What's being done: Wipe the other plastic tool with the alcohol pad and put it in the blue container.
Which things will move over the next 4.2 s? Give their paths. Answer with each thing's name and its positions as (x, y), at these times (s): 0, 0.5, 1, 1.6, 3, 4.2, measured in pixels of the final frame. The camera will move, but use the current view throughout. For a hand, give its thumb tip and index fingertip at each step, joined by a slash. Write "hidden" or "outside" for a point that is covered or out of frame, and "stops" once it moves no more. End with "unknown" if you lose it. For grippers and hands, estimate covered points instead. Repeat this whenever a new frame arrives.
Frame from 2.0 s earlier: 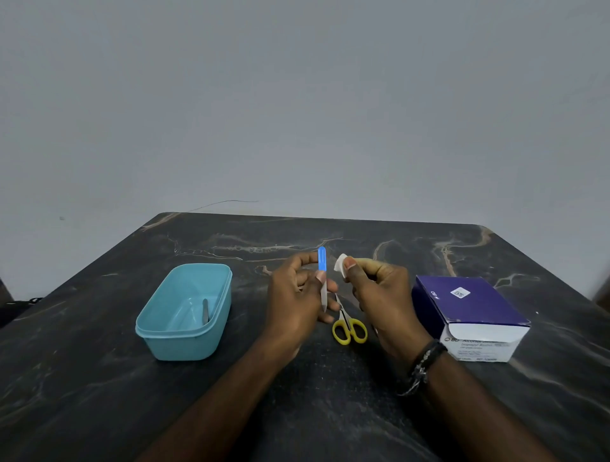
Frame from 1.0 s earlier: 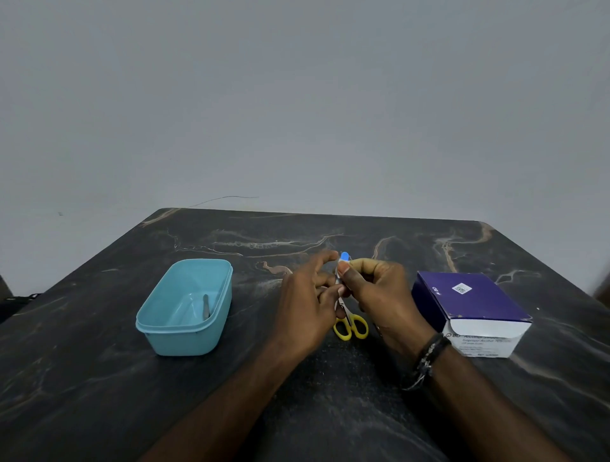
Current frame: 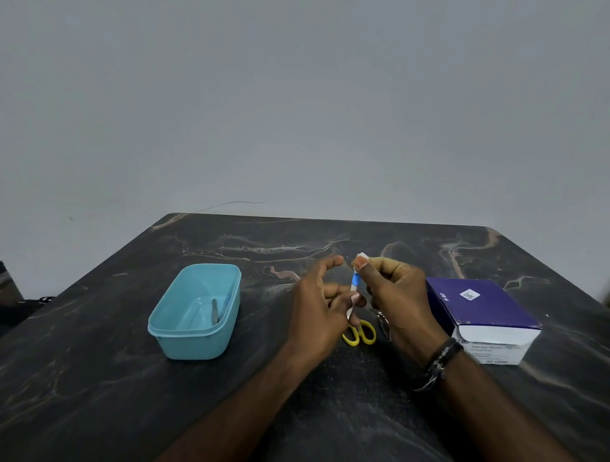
blue-handled nail file: (354, 288) (349, 275) (343, 276) (346, 275) (350, 286) (241, 222)
white alcohol pad: (361, 259) (349, 271) (342, 274) (345, 272) (361, 259) (376, 247)
left hand: (356, 290)/(342, 254) (348, 285)/(334, 252) (342, 285)/(332, 250) (342, 284)/(331, 250) (348, 290)/(342, 254) (246, 229)/(245, 243)
right hand: (360, 255)/(352, 271) (349, 267)/(345, 286) (342, 272)/(338, 288) (342, 270)/(339, 287) (359, 259)/(352, 271) (373, 246)/(365, 254)

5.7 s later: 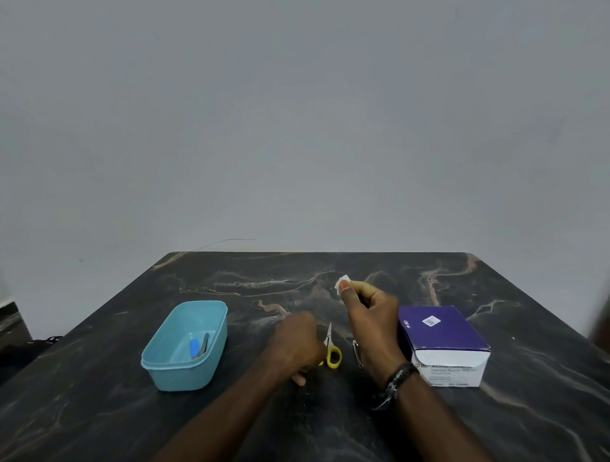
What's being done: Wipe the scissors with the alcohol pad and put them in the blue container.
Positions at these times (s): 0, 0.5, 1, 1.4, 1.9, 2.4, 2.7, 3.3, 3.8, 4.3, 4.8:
white alcohol pad: (343, 283) (312, 311) (310, 315) (296, 326) (313, 303) (316, 303) (313, 305) (315, 303) (310, 306) (313, 306) (323, 298)
yellow-handled scissors: (330, 348) (310, 298) (304, 292) (288, 300) (278, 304) (295, 310) stops
left hand: (317, 345)/(311, 341) (296, 301)/(294, 300) (284, 297)/(276, 283) (281, 295)/(284, 293) (280, 295)/(281, 292) (296, 303)/(294, 295) (297, 303)/(294, 299) (297, 303)/(294, 299) (304, 309)/(301, 306) (303, 310)/(300, 308) (297, 306)/(295, 302)
right hand: (342, 278)/(335, 289) (311, 310)/(306, 318) (308, 314)/(304, 324) (295, 327)/(292, 338) (314, 302)/(308, 305) (317, 303)/(314, 304) (315, 303)/(309, 305) (319, 301)/(313, 304) (307, 307)/(303, 314) (311, 301)/(306, 310) (321, 295)/(318, 300)

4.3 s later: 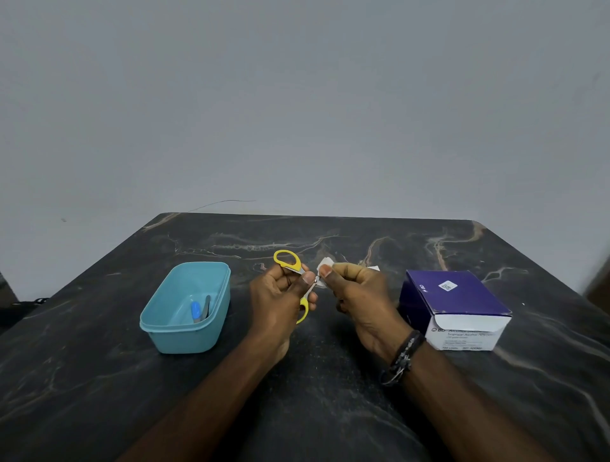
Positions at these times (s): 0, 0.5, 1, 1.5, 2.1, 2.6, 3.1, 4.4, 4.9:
white alcohol pad: (325, 269) (335, 260) (320, 270) (320, 271) (321, 270) (327, 275) (319, 286) (313, 291) (312, 291)
yellow-handled scissors: (309, 280) (306, 277) (309, 278) (309, 279) (309, 279) (298, 273) (303, 276) (305, 281) (304, 281)
left hand: (314, 273)/(311, 271) (308, 268)/(305, 264) (312, 271)/(309, 267) (312, 272)/(310, 269) (312, 272)/(309, 269) (300, 264)/(300, 260) (304, 268)/(306, 267) stops
right hand: (323, 264)/(317, 273) (334, 258)/(330, 263) (322, 268)/(313, 271) (319, 270)/(313, 278) (320, 268)/(314, 277) (328, 273)/(324, 281) (321, 282)/(319, 294) (312, 285)/(305, 295) (312, 284)/(307, 295)

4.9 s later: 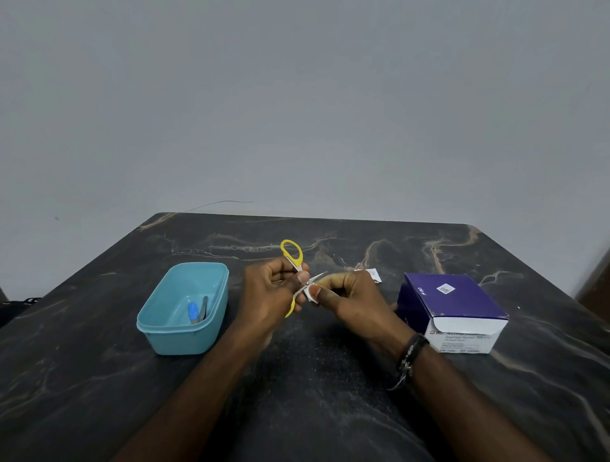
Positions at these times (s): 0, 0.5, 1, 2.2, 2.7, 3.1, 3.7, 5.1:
white alcohol pad: (311, 292) (311, 291) (334, 268) (330, 268) (333, 264) (330, 269) (328, 268) (353, 251)
yellow-handled scissors: (303, 283) (303, 282) (310, 291) (325, 300) (336, 315) (328, 304) (327, 301) (324, 278)
left hand: (306, 272)/(308, 270) (305, 271)/(307, 268) (318, 296)/(315, 283) (330, 305)/(326, 269) (339, 319)/(339, 284) (331, 310)/(333, 274) (330, 306)/(335, 276) (324, 280)/(327, 284)
right hand: (311, 285)/(306, 296) (311, 286)/(309, 299) (333, 260)/(328, 274) (330, 266)/(322, 270) (337, 263)/(331, 272) (330, 269)/(325, 272) (328, 266)/(323, 271) (351, 250)/(342, 250)

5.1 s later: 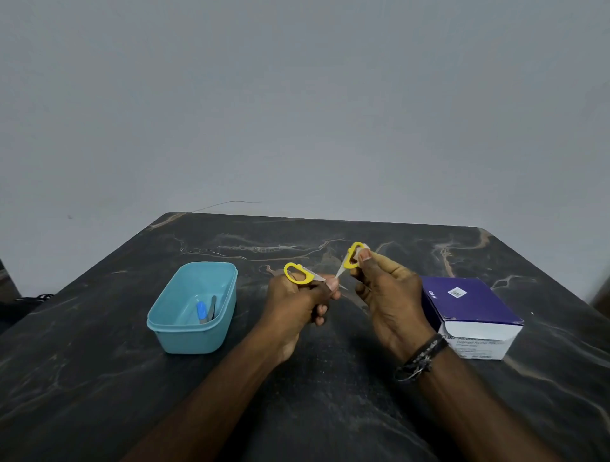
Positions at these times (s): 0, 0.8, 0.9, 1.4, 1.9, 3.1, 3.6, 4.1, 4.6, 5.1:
white alcohol pad: (362, 252) (355, 258) (356, 257) (342, 273) (333, 282) (330, 288) (330, 287) (338, 269) stops
yellow-handled scissors: (333, 279) (316, 271) (316, 272) (308, 276) (313, 279) (320, 279) (324, 283) stops
left hand: (333, 282)/(336, 286) (316, 270)/(324, 277) (317, 271)/(325, 278) (305, 275)/(314, 285) (310, 279)/(322, 286) (318, 281)/(330, 274) (325, 287)/(335, 282) (326, 283)/(339, 272) stops
right hand: (360, 251)/(351, 251) (355, 253)/(342, 261) (357, 251)/(345, 258) (340, 268)/(336, 277) (333, 278)/(335, 294) (330, 283)/(327, 294) (330, 284)/(321, 291) (344, 263)/(330, 270) (340, 266)/(327, 281) (344, 264)/(331, 276)

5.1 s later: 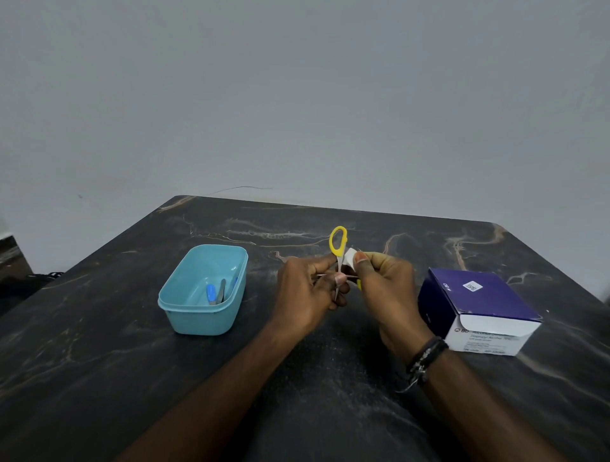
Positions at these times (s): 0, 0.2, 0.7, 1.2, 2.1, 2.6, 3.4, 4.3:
white alcohol pad: (351, 258) (350, 259) (342, 264) (342, 265) (345, 270) (346, 268) (345, 270) (349, 265)
yellow-handled scissors: (340, 269) (341, 269) (341, 271) (340, 270) (347, 275) (345, 275) (344, 276) (346, 280)
left hand: (339, 272)/(348, 262) (338, 272)/(349, 262) (337, 274)/(355, 270) (339, 271)/(349, 257) (344, 276)/(359, 273) (343, 275)/(357, 270) stops
right hand: (357, 252)/(344, 263) (357, 254)/(342, 265) (344, 254)/(330, 265) (344, 262)/(334, 269) (346, 267)/(341, 277) (348, 259)/(341, 272) (347, 261)/(342, 272) (350, 254)/(346, 268)

